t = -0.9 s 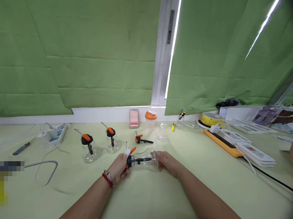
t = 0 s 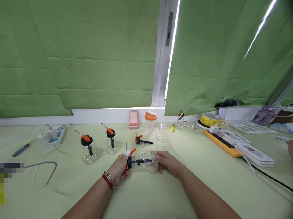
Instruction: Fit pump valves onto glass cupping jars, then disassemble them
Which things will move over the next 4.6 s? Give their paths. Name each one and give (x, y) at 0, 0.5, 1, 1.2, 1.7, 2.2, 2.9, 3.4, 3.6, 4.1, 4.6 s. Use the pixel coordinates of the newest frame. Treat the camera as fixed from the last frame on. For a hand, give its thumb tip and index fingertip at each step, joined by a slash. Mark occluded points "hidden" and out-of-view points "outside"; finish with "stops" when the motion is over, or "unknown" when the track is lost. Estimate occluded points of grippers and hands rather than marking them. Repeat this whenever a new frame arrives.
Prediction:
right hand: (156, 156)/(150, 154) (157, 152)/(151, 150) (158, 164)/(152, 148) (157, 160)/(151, 151) (156, 152)/(153, 156) (158, 163)/(153, 153) (156, 152)/(156, 164) (156, 152)/(153, 151) (156, 158)/(152, 150) (157, 164)/(151, 155) (155, 155)/(157, 164)

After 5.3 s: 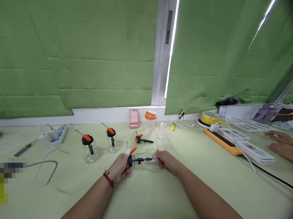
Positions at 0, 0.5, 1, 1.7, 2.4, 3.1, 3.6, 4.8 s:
right hand: (157, 150)/(158, 164) (157, 164)/(152, 148) (156, 153)/(155, 164) (157, 163)/(152, 147) (156, 151)/(151, 147) (155, 158)/(150, 150) (156, 152)/(151, 155) (156, 158)/(152, 146)

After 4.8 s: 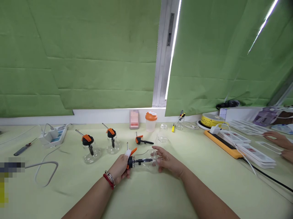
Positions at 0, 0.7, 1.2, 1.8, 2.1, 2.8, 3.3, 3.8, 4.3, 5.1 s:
right hand: (157, 159)/(153, 148) (156, 152)/(152, 161) (158, 169)/(152, 150) (155, 160)/(151, 157) (155, 156)/(153, 161) (156, 172)/(152, 150) (155, 167)/(152, 152) (155, 160)/(152, 156) (156, 162)/(152, 149) (154, 161)/(151, 153)

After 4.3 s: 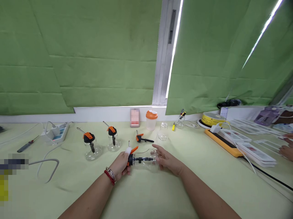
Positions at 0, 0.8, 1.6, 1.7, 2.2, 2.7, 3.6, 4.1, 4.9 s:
clear glass jar: (147, 159) (147, 158) (148, 159) (148, 159) (149, 159) (149, 161) (117, 154) (110, 148) (109, 146)
black and orange pump valve: (132, 159) (132, 159) (133, 159) (133, 159) (134, 158) (137, 152) (115, 144) (108, 137) (107, 135)
glass jar with fitted pump valve: (114, 139) (114, 139) (114, 139) (114, 139) (114, 139) (114, 139) (114, 139) (113, 133) (113, 132)
left hand: (131, 146)/(134, 159) (131, 147)/(133, 159) (132, 147)/(134, 159) (132, 146)/(134, 159) (133, 146)/(133, 158) (137, 153)/(137, 153) (122, 147)/(114, 142) (116, 144)/(108, 136) (123, 144)/(110, 133)
right hand: (156, 159)/(153, 147) (154, 159)/(151, 151) (156, 150)/(154, 160) (156, 149)/(154, 160) (157, 148)/(155, 159) (154, 152)/(150, 161) (151, 165)/(146, 162) (150, 165)/(146, 161) (152, 150)/(150, 143)

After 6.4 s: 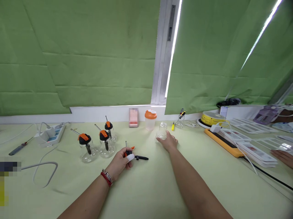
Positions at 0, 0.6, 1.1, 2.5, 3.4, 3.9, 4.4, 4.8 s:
clear glass jar: (162, 132) (161, 139) (159, 142) (151, 152) (151, 153) stops
left hand: (136, 154)/(134, 152) (130, 149)/(130, 148) (128, 148)/(129, 145) (134, 150)/(135, 149) (138, 157)/(139, 149) (139, 158)/(140, 150) stops
right hand: (158, 138)/(165, 131) (162, 146)/(163, 136) (165, 151)/(162, 139) (156, 153)/(154, 146) (156, 158)/(154, 145) (155, 148)/(153, 148) (157, 145)/(152, 147) (158, 157)/(153, 144)

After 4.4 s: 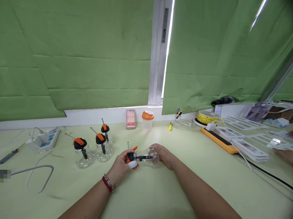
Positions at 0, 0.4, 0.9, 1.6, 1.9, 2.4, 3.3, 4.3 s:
right hand: (154, 146)/(150, 149) (156, 159)/(151, 146) (155, 148)/(152, 151) (154, 153)/(149, 148) (154, 147)/(149, 151) (153, 155)/(149, 151) (153, 151)/(149, 152) (154, 149)/(150, 155)

